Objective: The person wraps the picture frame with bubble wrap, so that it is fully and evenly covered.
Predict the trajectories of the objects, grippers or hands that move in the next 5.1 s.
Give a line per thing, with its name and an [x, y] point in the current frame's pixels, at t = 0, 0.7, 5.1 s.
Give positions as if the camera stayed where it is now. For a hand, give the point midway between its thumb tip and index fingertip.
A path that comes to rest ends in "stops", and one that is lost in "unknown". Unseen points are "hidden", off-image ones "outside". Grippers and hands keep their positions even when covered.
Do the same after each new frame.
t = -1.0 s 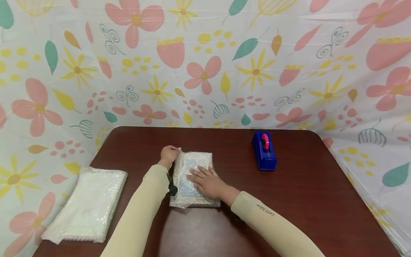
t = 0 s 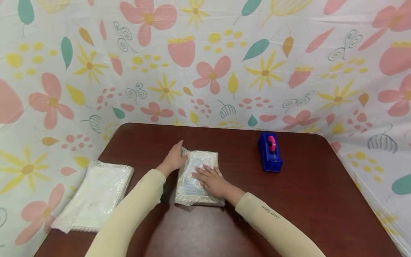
left hand: [193, 150] [203, 186] unknown
right hand: [203, 178] [204, 175] [286, 155]

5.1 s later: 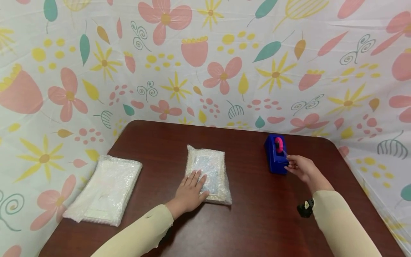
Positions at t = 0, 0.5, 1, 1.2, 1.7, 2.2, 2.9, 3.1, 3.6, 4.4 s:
strip of clear tape: hidden hidden [288, 159] [288, 161] [286, 167] [286, 170] [285, 172] stops
right hand: [294, 157] [295, 167] [300, 169] [300, 172] [294, 185] [293, 188] [291, 189] stops

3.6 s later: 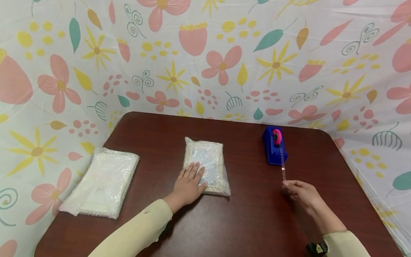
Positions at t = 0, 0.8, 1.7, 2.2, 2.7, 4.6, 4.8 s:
strip of clear tape: [283, 167] [282, 167] [291, 152] [289, 162] [285, 171] [283, 178] [283, 177]
right hand: [288, 182] [288, 183] [304, 164] [301, 178] [292, 193] unknown

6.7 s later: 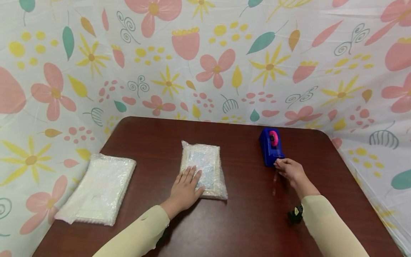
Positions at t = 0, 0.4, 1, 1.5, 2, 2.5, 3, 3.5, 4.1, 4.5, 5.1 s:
strip of clear tape: [275, 178] [276, 178] [275, 179] [275, 176] [239, 167] [203, 170] [193, 165] [190, 165] hidden hidden hidden
right hand: [281, 160] [282, 161] [281, 165] [278, 157] [244, 156] [208, 164] [199, 161] [195, 161] [194, 162] [195, 161] [209, 166]

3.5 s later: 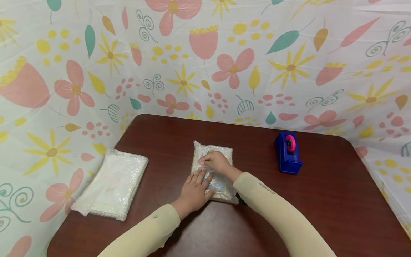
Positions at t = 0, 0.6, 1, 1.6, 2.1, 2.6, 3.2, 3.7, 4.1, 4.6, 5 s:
right hand: [206, 163] [205, 163] [206, 162] [221, 168] [224, 169] [227, 170] [227, 172] [225, 171] [227, 172] [233, 173] [234, 172]

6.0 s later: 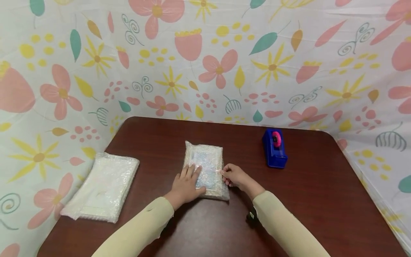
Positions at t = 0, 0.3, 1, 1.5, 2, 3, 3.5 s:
picture frame in bubble wrap: [205, 171] [205, 171] [205, 171] [205, 171] [203, 171] [180, 154] hidden
left hand: [210, 177] [210, 176] [210, 176] [210, 178] [209, 185] [191, 167] unknown
right hand: [228, 173] [228, 175] [229, 175] [230, 177] [224, 188] [198, 168] unknown

